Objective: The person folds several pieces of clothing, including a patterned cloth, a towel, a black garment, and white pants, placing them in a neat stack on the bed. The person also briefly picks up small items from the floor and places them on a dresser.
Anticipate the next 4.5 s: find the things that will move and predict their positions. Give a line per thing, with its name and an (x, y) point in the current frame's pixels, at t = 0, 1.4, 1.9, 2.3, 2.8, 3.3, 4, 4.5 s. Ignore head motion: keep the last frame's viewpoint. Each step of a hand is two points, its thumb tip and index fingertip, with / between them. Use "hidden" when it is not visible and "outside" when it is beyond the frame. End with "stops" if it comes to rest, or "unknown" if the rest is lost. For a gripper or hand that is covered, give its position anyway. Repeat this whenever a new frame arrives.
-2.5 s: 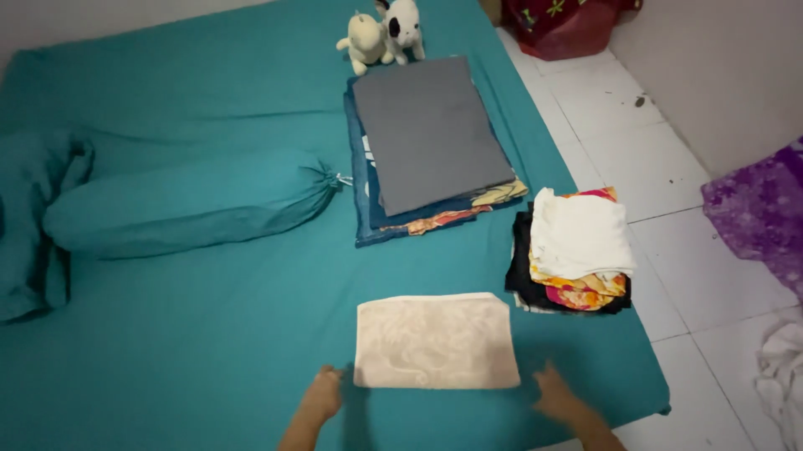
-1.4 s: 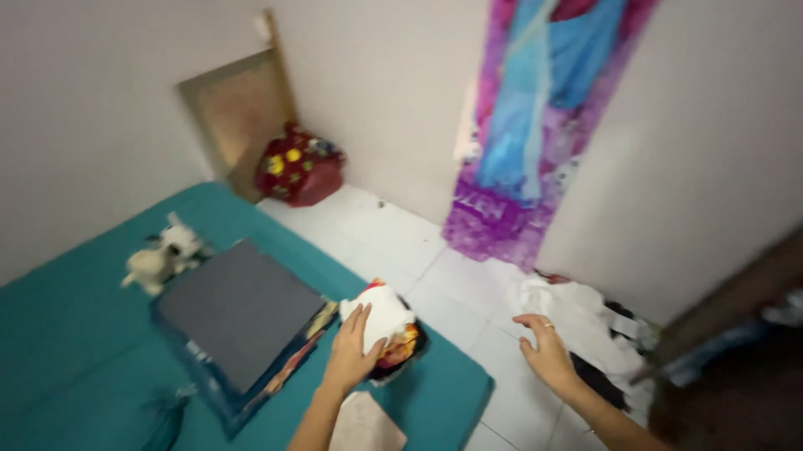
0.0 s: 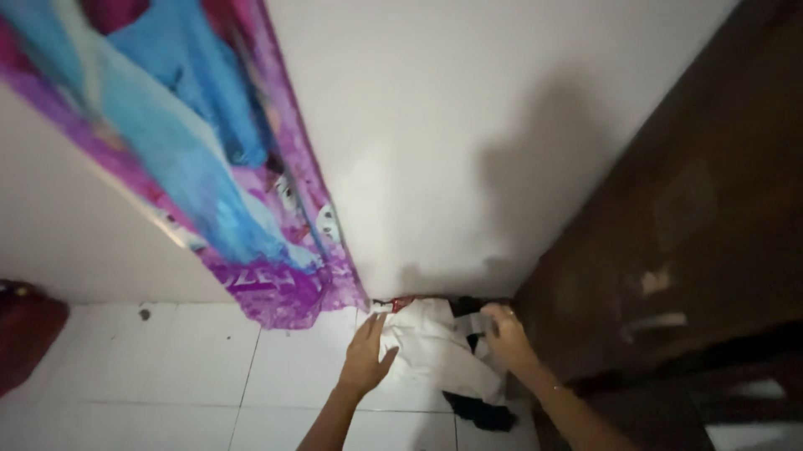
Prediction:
black long-sleeved top: (479, 408) (479, 408) (518, 371) (512, 350) (454, 301) (387, 275) (286, 231) (118, 237)
white pants: (429, 351) (465, 318) (468, 330) (472, 312) (438, 305) (332, 328) (174, 276) outside
left hand: (396, 346)/(382, 309) (475, 371)/(494, 344) (474, 394)/(477, 373) (477, 356)/(477, 333) (422, 307)/(422, 288) (308, 316)/(314, 294) (163, 228)/(164, 228) outside
right hand: (490, 322)/(484, 306) (493, 367)/(489, 374) (506, 371)/(509, 364) (509, 344)/(516, 345) (461, 288)/(477, 290) (383, 246)/(391, 233) (228, 169)/(231, 160) (44, 187)/(49, 177)

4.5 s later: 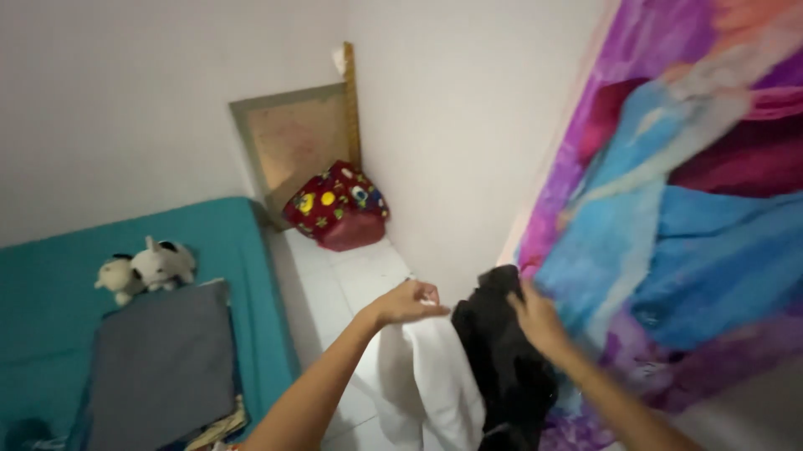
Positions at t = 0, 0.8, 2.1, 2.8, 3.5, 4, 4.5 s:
black long-sleeved top: (504, 363) (400, 210) (248, 166) (237, 137) (251, 127) (252, 152) (189, 45)
white pants: (424, 386) (334, 200) (214, 109) stops
left hand: (446, 310)/(431, 312) (326, 177)/(327, 172) (237, 186)/(226, 177) (170, 125)/(163, 107) (182, 143)/(179, 127) (143, 162)/(142, 160) (144, 57)/(110, 86)
right hand: (509, 299)/(515, 289) (375, 166)/(374, 150) (231, 112)/(230, 115) (252, 92)/(242, 88) (251, 86)/(254, 88) (279, 87)/(270, 86) (240, 71)/(247, 66)

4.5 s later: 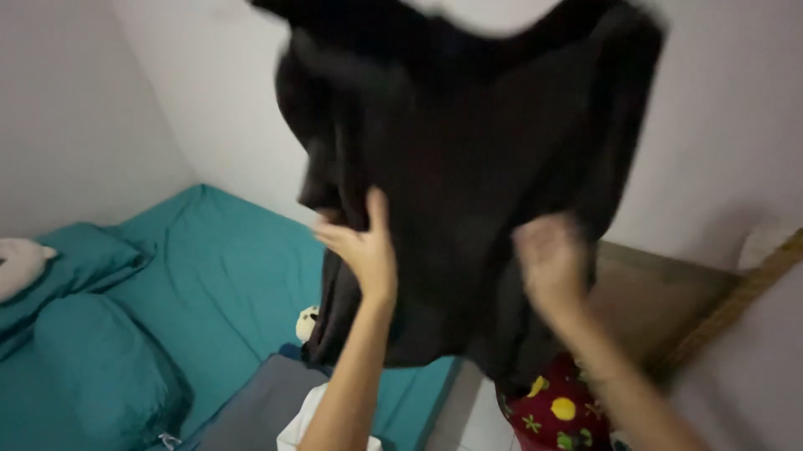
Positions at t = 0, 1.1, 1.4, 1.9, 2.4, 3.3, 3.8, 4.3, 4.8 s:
black long-sleeved top: (462, 182) (428, 320) (422, 332) (406, 382) (400, 372) (399, 370) (390, 375) (404, 332) (381, 345)
left hand: (377, 193)/(323, 208) (321, 317)/(339, 320) (308, 332)/(328, 342) (310, 348)/(326, 346) (283, 367)/(297, 360) (317, 364)/(318, 323) (349, 293)/(368, 295) (363, 263)/(363, 263) (341, 333)/(343, 295)
right hand: (517, 242)/(537, 230) (491, 284)/(493, 289) (484, 308)/(487, 312) (499, 278)/(481, 283) (482, 283)/(478, 288) (483, 339)/(461, 331) (435, 298)/(418, 296) (424, 263)/(412, 260) (410, 277)/(392, 272)

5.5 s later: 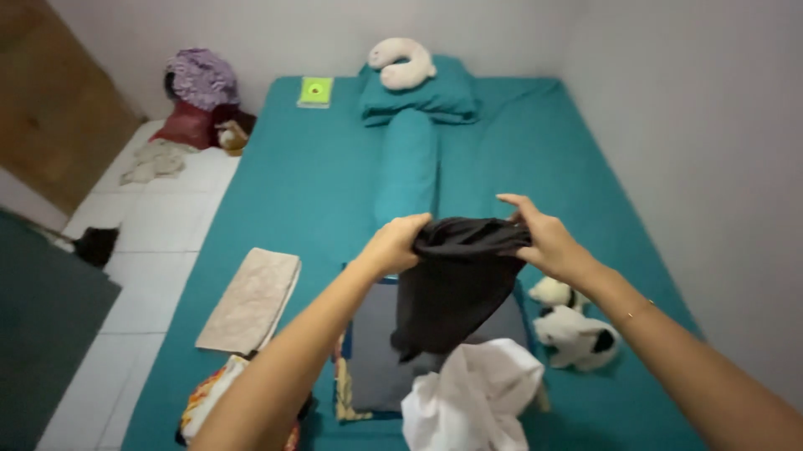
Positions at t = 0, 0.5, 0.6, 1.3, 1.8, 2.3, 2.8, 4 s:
black long-sleeved top: (458, 282) (414, 303) (408, 317) (416, 325) (417, 327) (419, 330) (417, 326) (458, 304)
white pants: (470, 401) (470, 401) (470, 401) (470, 401) (470, 401) (470, 401) (470, 401) (578, 357)
left hand: (423, 248)/(430, 227) (382, 326)/(392, 304) (382, 354)/(392, 327) (398, 317)/(384, 308) (392, 325)/(378, 329) (396, 334)/(385, 334) (394, 349)/(386, 344) unknown
right hand: (508, 251)/(497, 203) (449, 332)/(432, 309) (441, 352)/(429, 329) (428, 309)/(429, 307) (431, 300)/(451, 291) (389, 297)/(394, 292) (393, 281)/(397, 273) (619, 330)/(595, 332)

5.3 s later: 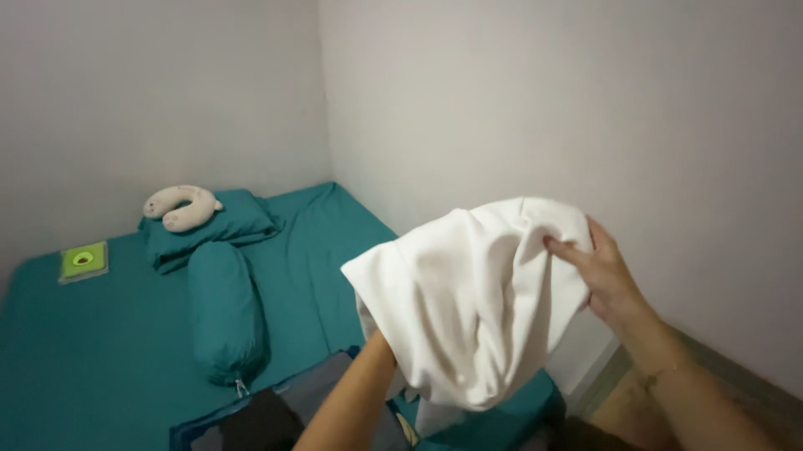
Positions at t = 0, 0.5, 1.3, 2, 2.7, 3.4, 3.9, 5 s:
white pants: (470, 301) (536, 283) (539, 343) (535, 329) (569, 326) (528, 318) (536, 332) (567, 302)
left hand: (451, 373)/(463, 375) (418, 425)/(418, 422) (470, 300)/(466, 286) (456, 243)/(450, 231) (557, 203)/(557, 195) (459, 203)/(443, 199) (449, 218)/(458, 217) (481, 204)/(478, 190)
right hand: (547, 239)/(555, 220) (589, 145)/(592, 138) (549, 222)/(542, 214) (644, 294)/(643, 279) (597, 200)/(606, 206) (642, 224)/(634, 218) (650, 261)/(657, 245) (658, 249)/(674, 233)

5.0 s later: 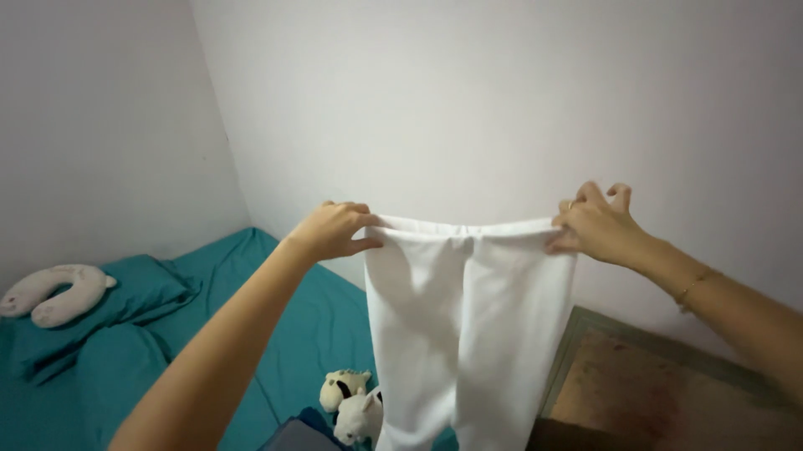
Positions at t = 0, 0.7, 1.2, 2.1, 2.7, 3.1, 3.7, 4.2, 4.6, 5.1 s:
white pants: (464, 328) (464, 316) (466, 330) (459, 319) (449, 327) (449, 302) (436, 281) (435, 223) (450, 312) (431, 376)
left hand: (379, 240)/(375, 226) (395, 217)/(383, 208) (380, 245)/(381, 232) (415, 229)/(433, 189) (446, 208)/(453, 167) (445, 186)/(449, 161) (415, 174)/(412, 154) (424, 155)/(415, 134) (471, 334)/(458, 305) (466, 422)/(453, 406)
right hand: (544, 255)/(554, 237) (540, 217)/(549, 221) (547, 234)/(537, 222) (497, 211)/(489, 205) (516, 217)/(521, 199) (519, 176)/(529, 168) (468, 158)/(465, 152) (468, 134)/(471, 125) (512, 294)/(505, 287) (495, 382)/(490, 374)

